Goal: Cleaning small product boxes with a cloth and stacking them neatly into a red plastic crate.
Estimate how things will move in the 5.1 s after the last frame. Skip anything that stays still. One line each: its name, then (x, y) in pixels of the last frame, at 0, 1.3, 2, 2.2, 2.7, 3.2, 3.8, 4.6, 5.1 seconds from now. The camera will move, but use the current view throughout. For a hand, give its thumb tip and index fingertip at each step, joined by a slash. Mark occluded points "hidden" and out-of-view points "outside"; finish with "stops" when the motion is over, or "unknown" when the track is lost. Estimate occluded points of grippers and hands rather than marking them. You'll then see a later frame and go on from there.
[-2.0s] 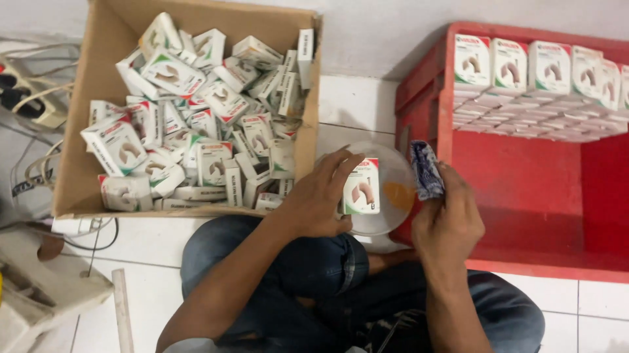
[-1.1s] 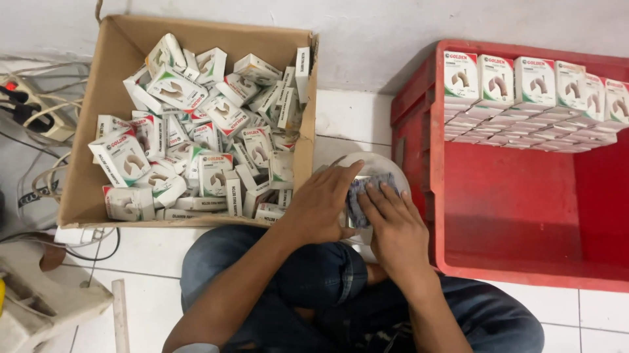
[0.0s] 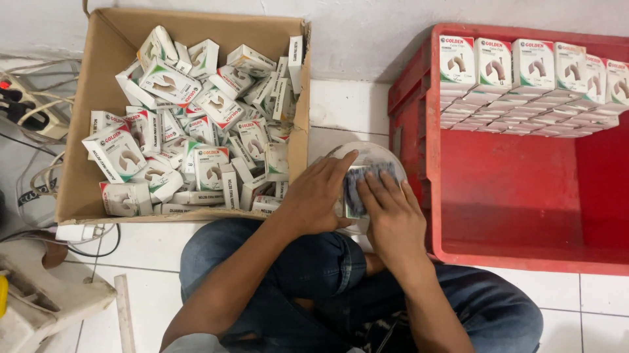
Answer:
blue patterned cloth: (366, 184) (354, 204) (358, 199) (369, 179) (357, 202) (361, 198) (360, 212) (381, 179) (370, 209)
small white cable clip box: (358, 194) (365, 186) (366, 184) (358, 194) (368, 191) (367, 188) (367, 189) (362, 194) (366, 196)
right hand: (374, 201)/(358, 180) (370, 218)/(350, 200) (372, 216)/(353, 194) (373, 207)/(358, 181) (374, 213)/(354, 193) (381, 223)/(358, 195) (373, 240)/(356, 209) (378, 205)/(389, 175) (387, 229)/(376, 197)

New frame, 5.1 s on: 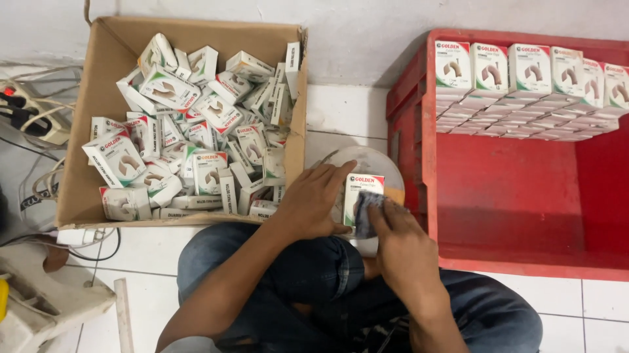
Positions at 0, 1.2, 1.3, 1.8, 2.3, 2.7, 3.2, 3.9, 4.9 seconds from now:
blue patterned cloth: (367, 212) (378, 181) (386, 196) (392, 190) (369, 171) (372, 184) (392, 193) (391, 194) (361, 210)
small white cable clip box: (363, 199) (355, 201) (357, 198) (358, 203) (353, 203) (354, 206) (354, 192) (361, 183) (365, 189)
left hand: (349, 233)/(354, 161) (353, 222)/(358, 179) (351, 221)/(358, 180) (336, 210)/(366, 193) (357, 232)/(358, 175) (352, 232)/(367, 169) (356, 226)/(362, 176) (371, 217)/(358, 156) (344, 214)/(357, 158)
right hand: (384, 232)/(373, 200) (379, 205)/(383, 175) (389, 213)/(390, 189) (400, 213)/(395, 186) (375, 195)/(370, 172) (377, 201)/(374, 184) (407, 218)/(401, 194) (411, 213)/(396, 186) (376, 225)/(353, 201)

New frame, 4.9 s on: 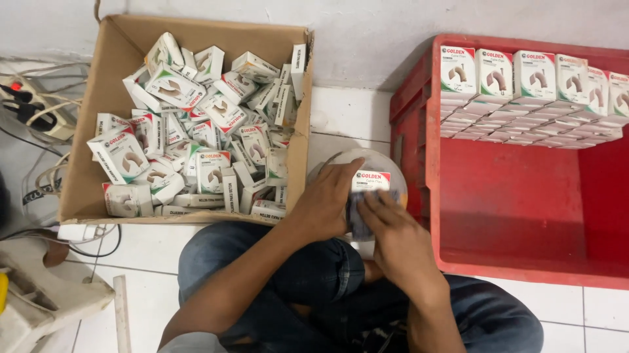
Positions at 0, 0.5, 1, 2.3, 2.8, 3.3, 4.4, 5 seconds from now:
blue patterned cloth: (364, 212) (363, 214) (373, 186) (380, 200) (372, 197) stops
small white cable clip box: (369, 190) (370, 191) (364, 198) (353, 180) (508, 190) outside outside (622, 112)
left hand: (347, 215)/(362, 159) (352, 214)/(364, 160) (365, 228)/(364, 161) (358, 211)/(331, 152) (521, 235)/(526, 167) (620, 203)/outside (594, 164)/(617, 148) (578, 184)/(582, 163)
right hand: (379, 226)/(357, 202) (381, 228)/(358, 204) (383, 214)/(363, 184) (385, 219)/(386, 186) (528, 226)/(538, 212) outside outside outside

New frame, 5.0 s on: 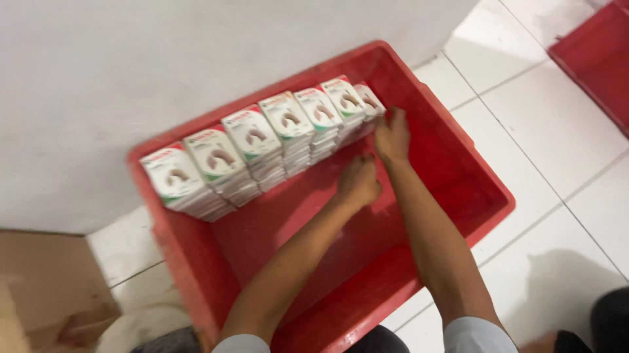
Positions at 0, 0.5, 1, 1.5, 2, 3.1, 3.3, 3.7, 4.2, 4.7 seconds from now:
blue patterned cloth: (169, 343) (169, 343) (169, 343) (169, 343) (169, 343) (169, 343) outside (169, 339) outside outside
left hand: (375, 184)/(369, 161) outside/(175, 331) outside outside outside outside outside outside outside outside
right hand: (376, 117)/(388, 107) (348, 139)/(352, 115) outside outside outside outside outside outside outside outside

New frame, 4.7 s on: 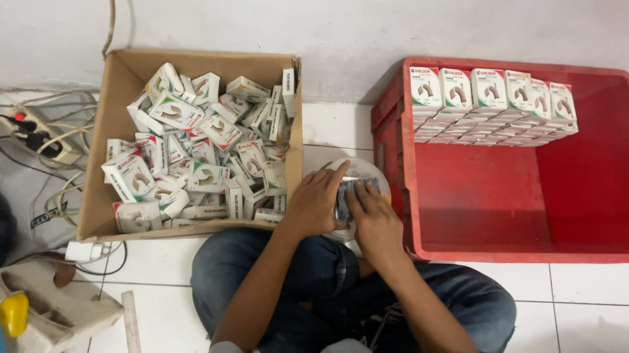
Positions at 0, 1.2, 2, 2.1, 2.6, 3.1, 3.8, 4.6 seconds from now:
blue patterned cloth: (354, 196) (353, 217) (351, 217) (351, 211) (377, 191) (378, 198) (391, 202) (362, 209)
small white cable clip box: (349, 195) (358, 197) (357, 199) (357, 197) (358, 204) (357, 202) (369, 204) (357, 193)
left hand: (338, 216)/(348, 162) (338, 215)/(349, 166) (340, 218)/(347, 166) (341, 222)/(349, 168) (349, 231)/(352, 169) (350, 230)/(352, 171) (375, 225)/(387, 172) (355, 237)/(357, 181)
right hand: (359, 210)/(346, 195) (362, 222)/(350, 213) (362, 226)/(343, 220) (363, 223)/(344, 215) (389, 219)/(384, 185) (386, 219)/(384, 197) (406, 221)/(399, 200) (379, 225)/(360, 214)

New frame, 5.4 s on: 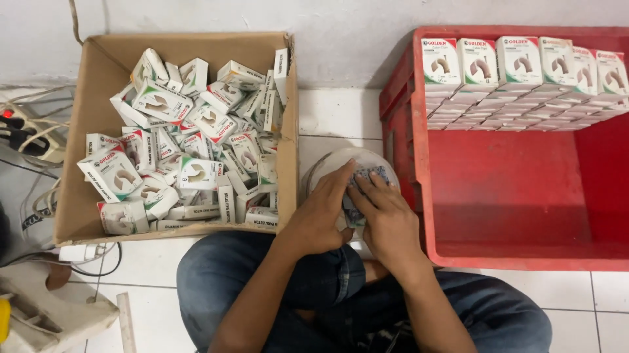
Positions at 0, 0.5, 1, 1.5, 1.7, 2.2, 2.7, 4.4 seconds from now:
blue patterned cloth: (366, 190) (365, 190) (382, 177) (360, 193) (363, 214) (365, 216) (358, 185) (368, 192)
small white cable clip box: (356, 199) (355, 199) (361, 198) (354, 199) (362, 193) (362, 193) (323, 168) outside
left hand: (353, 228)/(354, 164) (352, 227)/(349, 161) (358, 230)/(349, 159) (352, 227)/(346, 159) (350, 229)/(342, 158) (354, 231)/(342, 159) (333, 202)/(293, 144) (618, 145)/outside
right hand: (378, 216)/(350, 188) (375, 214)/(351, 187) (386, 204)/(389, 171) (365, 211)/(347, 188) (381, 229)/(352, 212) (388, 230)/(355, 219) (378, 206)/(358, 184) outside/(628, 138)

